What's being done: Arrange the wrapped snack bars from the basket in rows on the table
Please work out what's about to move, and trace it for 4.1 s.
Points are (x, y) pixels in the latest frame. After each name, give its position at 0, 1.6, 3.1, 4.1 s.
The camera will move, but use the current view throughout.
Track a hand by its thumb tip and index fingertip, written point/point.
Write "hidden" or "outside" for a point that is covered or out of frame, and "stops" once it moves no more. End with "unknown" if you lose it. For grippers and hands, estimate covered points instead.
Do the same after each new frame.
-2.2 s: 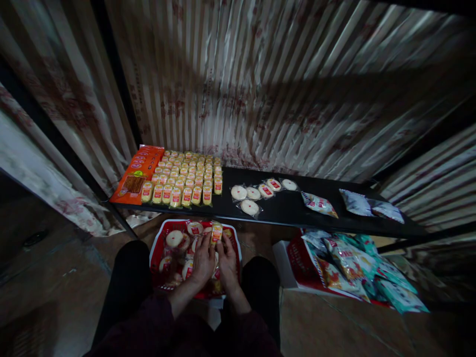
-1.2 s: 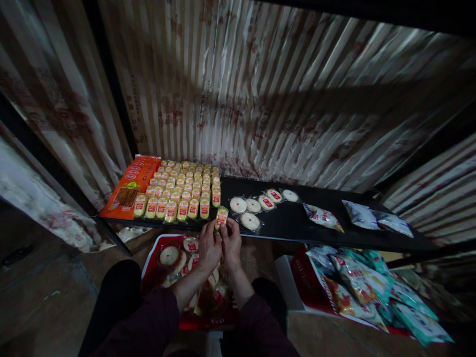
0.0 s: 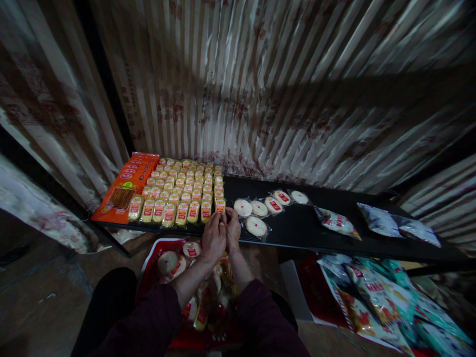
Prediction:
left hand: (221, 224)/(221, 214) (224, 226)/(222, 216) (206, 290)/(209, 281) (203, 307)/(211, 298)
right hand: (224, 213)/(225, 209) (222, 216)/(224, 208) (211, 287)/(206, 275) (223, 288)/(222, 272)

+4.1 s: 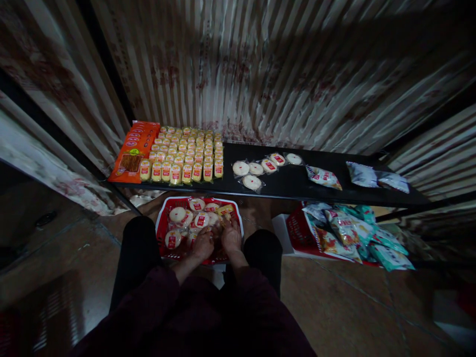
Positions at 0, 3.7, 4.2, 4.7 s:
left hand: (210, 240)/(216, 235) (194, 222)/(196, 222) (198, 227)/(201, 226) (203, 229)/(203, 223)
right hand: (226, 229)/(224, 220) (213, 229)/(214, 226) (212, 232)/(212, 227) (214, 228)/(213, 226)

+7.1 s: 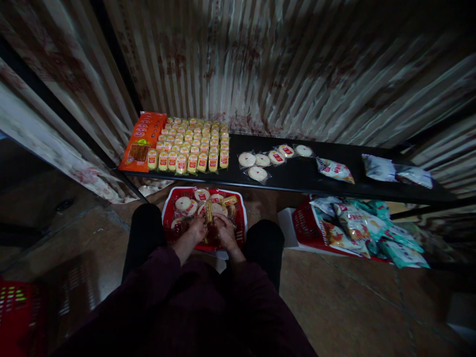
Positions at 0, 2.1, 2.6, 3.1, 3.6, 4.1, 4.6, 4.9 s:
yellow wrapped snack bar with red label: (209, 212) (219, 210) (224, 193) (227, 170) (225, 166) stops

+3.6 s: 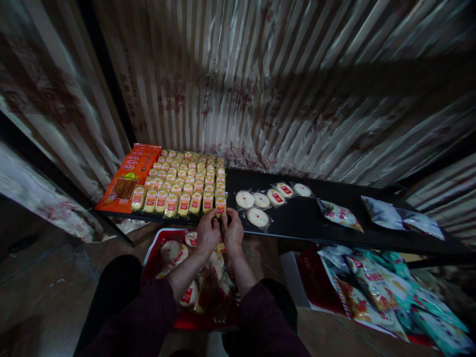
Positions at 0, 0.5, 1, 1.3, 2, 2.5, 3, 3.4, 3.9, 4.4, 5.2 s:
yellow wrapped snack bar with red label: hidden hidden hidden hidden hidden hidden hidden hidden (203, 292) (209, 280) (199, 269)
left hand: (214, 220)/(219, 210) (215, 227)/(222, 212) (217, 229)/(226, 213) (218, 229)/(226, 213) (217, 229)/(224, 213) (217, 233)/(224, 219) (203, 271)/(214, 255) (190, 292)/(199, 280) (197, 303)/(202, 293) (201, 287)/(204, 274) (200, 270)/(198, 263)
right hand: (226, 213)/(225, 210) (225, 213)/(225, 210) (226, 212)/(225, 208) (225, 212)/(225, 208) (224, 214)/(224, 207) (226, 219)/(225, 213) (215, 256)/(210, 248) (214, 282)/(209, 279) (211, 288)/(210, 287) (207, 279)/(209, 270) (206, 279)/(206, 271)

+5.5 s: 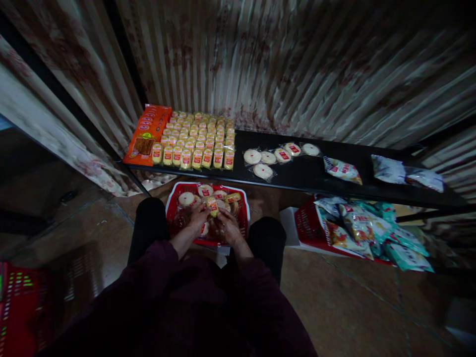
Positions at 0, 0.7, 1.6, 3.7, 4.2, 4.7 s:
yellow wrapped snack bar with red label: (213, 206) (213, 205) (211, 209) (217, 210) (223, 205) (218, 209)

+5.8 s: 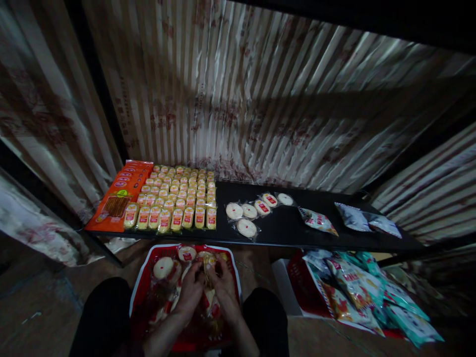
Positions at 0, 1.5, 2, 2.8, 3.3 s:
yellow wrapped snack bar with red label: (208, 264) (229, 180) (221, 175) stops
left hand: (204, 272)/(207, 263) (230, 183)/(231, 181) (228, 180)/(230, 177) (221, 183)/(220, 181) (218, 182)/(219, 176)

